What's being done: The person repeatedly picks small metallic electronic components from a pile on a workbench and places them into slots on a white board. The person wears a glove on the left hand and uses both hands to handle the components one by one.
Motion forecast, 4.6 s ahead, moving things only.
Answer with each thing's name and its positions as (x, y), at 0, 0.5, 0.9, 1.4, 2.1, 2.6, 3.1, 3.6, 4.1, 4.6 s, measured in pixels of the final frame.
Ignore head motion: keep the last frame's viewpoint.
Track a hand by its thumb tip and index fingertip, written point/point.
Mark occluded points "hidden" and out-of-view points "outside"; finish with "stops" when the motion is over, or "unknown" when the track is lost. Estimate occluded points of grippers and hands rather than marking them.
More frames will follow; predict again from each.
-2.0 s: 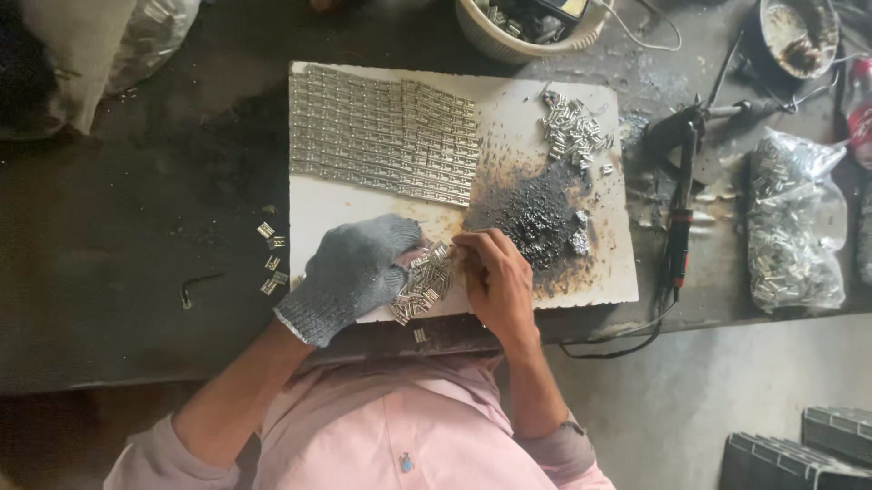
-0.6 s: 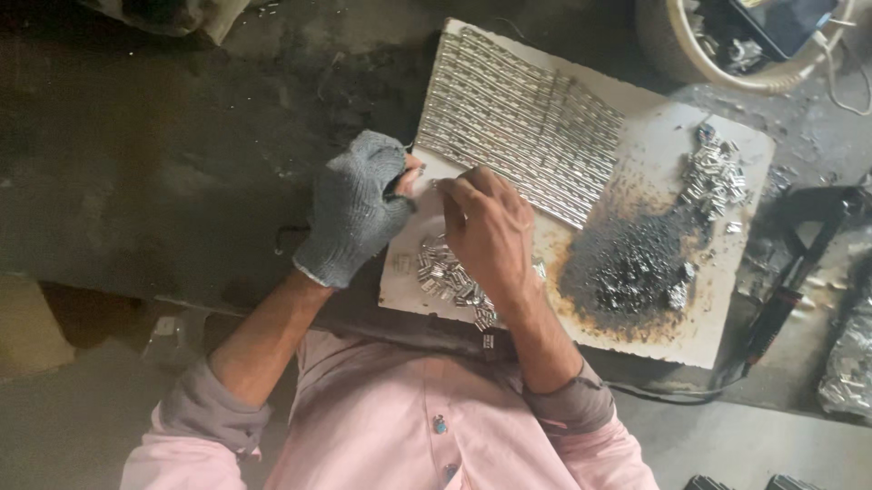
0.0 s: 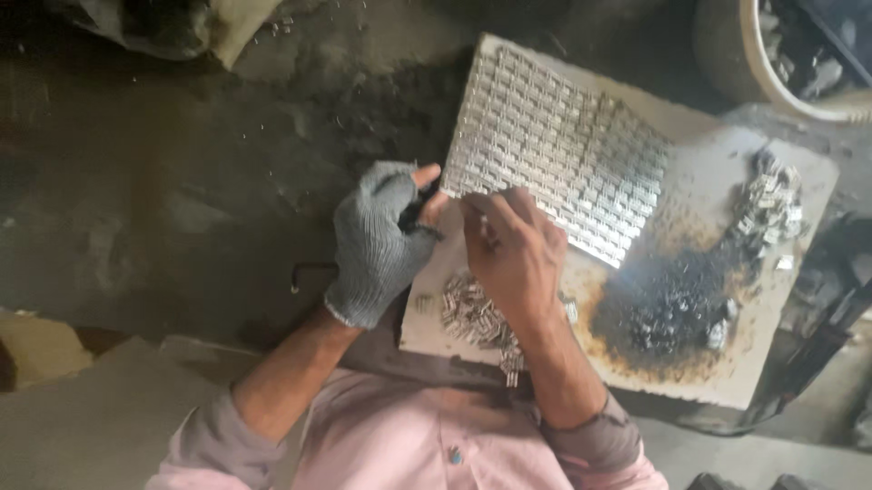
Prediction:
small silver metal component: hidden hidden hidden hidden (477, 241) (493, 210) (496, 217) (490, 213) (490, 213) hidden
small silver metal component: hidden hidden hidden hidden hidden hidden hidden hidden (550, 252) (520, 257)
left hand: (448, 196)/(431, 171) (450, 204)/(437, 181) (448, 202)/(434, 181) (410, 241)/(412, 221) (472, 251)/(477, 236) (478, 234)/(491, 205) (473, 241)/(487, 219) (472, 280)/(472, 274) (473, 285)/(481, 275) (507, 248)/(506, 232)
right hand: (469, 210)/(466, 200) (474, 225)/(471, 206) (471, 226)/(470, 208) (478, 283)/(469, 266) (520, 254)/(509, 247) (500, 230)/(508, 207) (509, 233)/(514, 215) (510, 303)/(511, 295) (554, 259)/(556, 254) (526, 263)/(530, 255)

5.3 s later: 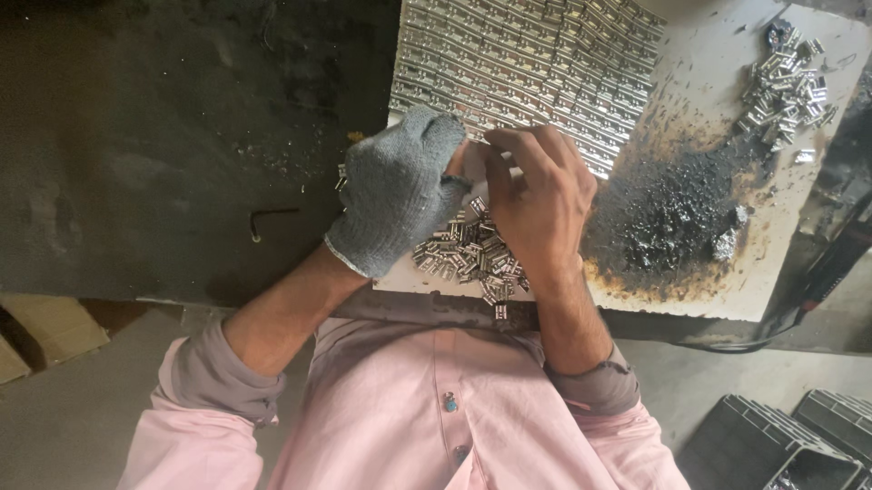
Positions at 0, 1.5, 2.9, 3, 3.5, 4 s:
left hand: (472, 155)/(454, 140) (498, 160)/(496, 136) (498, 147)/(491, 126) (499, 148)/(490, 125) (498, 153)/(488, 128) (491, 150)/(484, 123)
right hand: (496, 151)/(494, 135) (515, 167)/(528, 134) (508, 181)/(516, 154) (507, 174)/(511, 154) (512, 176)/(513, 157) (513, 176)/(514, 162)

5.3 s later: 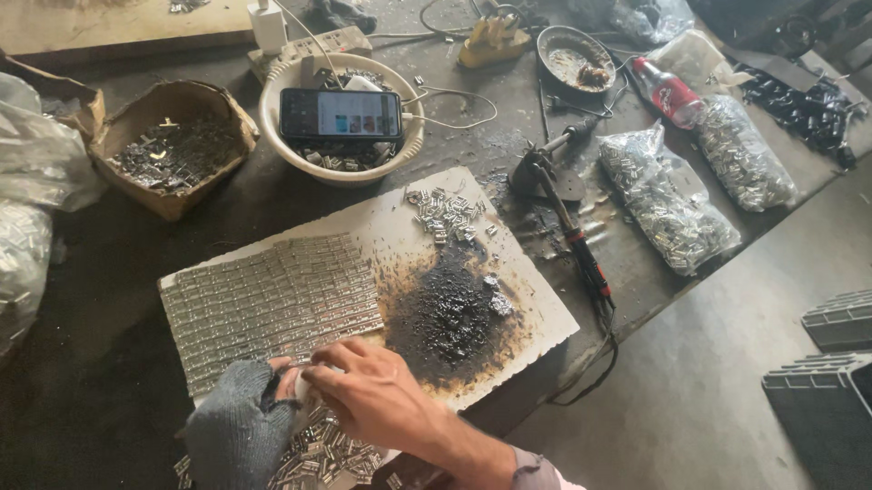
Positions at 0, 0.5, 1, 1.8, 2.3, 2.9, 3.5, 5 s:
small silver metal component: hidden hidden hidden hidden (330, 414) (334, 374) (316, 367) (307, 362)
left hand: (295, 376)/(279, 361) (292, 380)/(281, 373) (286, 376)/(280, 363) (336, 414)/(340, 398) (293, 428)/(293, 407) (307, 403)/(305, 374) (321, 384)/(309, 379) (317, 411)/(312, 389)
right hand: (323, 393)/(309, 373) (481, 463)/(463, 418) (546, 416)/(474, 360) (360, 434)/(348, 419) (352, 413)/(338, 409) (357, 373)/(341, 362) (342, 367)/(332, 359) (354, 410)/(354, 399)

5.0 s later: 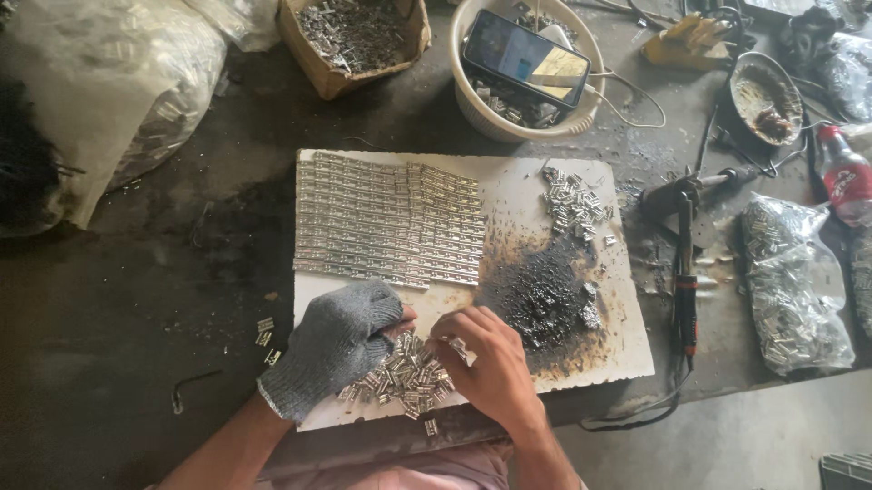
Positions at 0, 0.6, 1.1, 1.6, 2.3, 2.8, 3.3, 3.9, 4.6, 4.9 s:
small silver metal component: hidden (464, 322) (467, 320) (448, 289) (442, 293) (442, 293) (442, 293) hidden hidden hidden
small silver metal component: hidden hidden hidden hidden hidden hidden (464, 331) (475, 317) (471, 300) (462, 296)
left hand: (408, 332)/(410, 311) (427, 350)/(434, 326) (439, 335)/(435, 325) (445, 309)/(424, 298) (437, 368)/(441, 341) (433, 347)/(438, 323) (449, 333)/(428, 329) (437, 340)/(439, 330) (463, 321)/(452, 308) (422, 350)/(430, 339)
right hand: (433, 346)/(438, 337) (470, 333)/(463, 321) (477, 332)/(472, 320) (459, 302)/(457, 278) (467, 366)/(462, 357) (480, 331)/(471, 323) (468, 342)/(468, 331) (490, 332)/(479, 316) (478, 309)/(485, 285) (485, 354)/(487, 342)

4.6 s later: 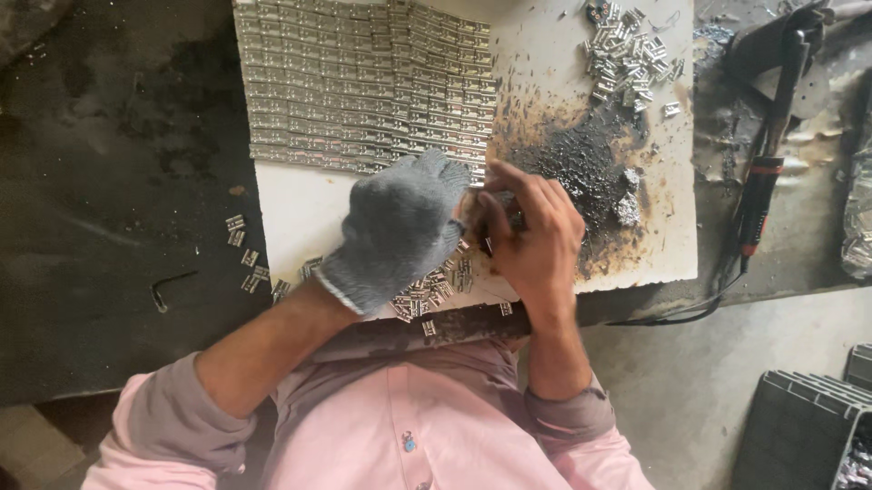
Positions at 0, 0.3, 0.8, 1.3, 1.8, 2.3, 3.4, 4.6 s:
small silver metal component: hidden hidden hidden (334, 202) (334, 202) (334, 202) (283, 169) (278, 168)
small silver metal component: hidden hidden hidden hidden hidden (436, 246) hidden (466, 242)
left hand: (467, 209)/(453, 194) (420, 243)/(428, 231) (316, 202)/(307, 199) (296, 233)/(278, 203) (287, 220)/(277, 203) (285, 218)/(274, 205) (275, 173)/(246, 143) (274, 172)/(242, 151)
right hand: (487, 196)/(496, 164) (494, 248)/(497, 234) (409, 226)/(390, 219) (376, 195)/(371, 175) (420, 208)/(395, 195) (629, 242)/(637, 230) (308, 173)/(295, 165) (479, 248)/(474, 230)

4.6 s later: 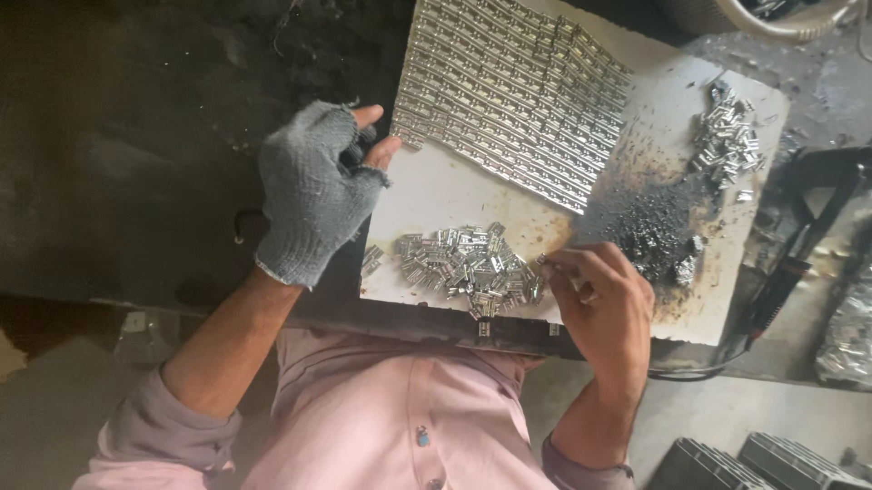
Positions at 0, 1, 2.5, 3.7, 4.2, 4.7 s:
small silver metal component: (541, 261) (455, 186) (436, 153) stops
left hand: (399, 143)/(375, 112) (421, 203)/(420, 186) (424, 216)/(411, 191) (450, 215)/(443, 202) (449, 209)/(450, 196) (453, 207)/(456, 195)
right hand: (552, 271)/(554, 253) (469, 193)/(464, 179) (455, 223)/(456, 204) (678, 151)/(672, 141) outside unknown

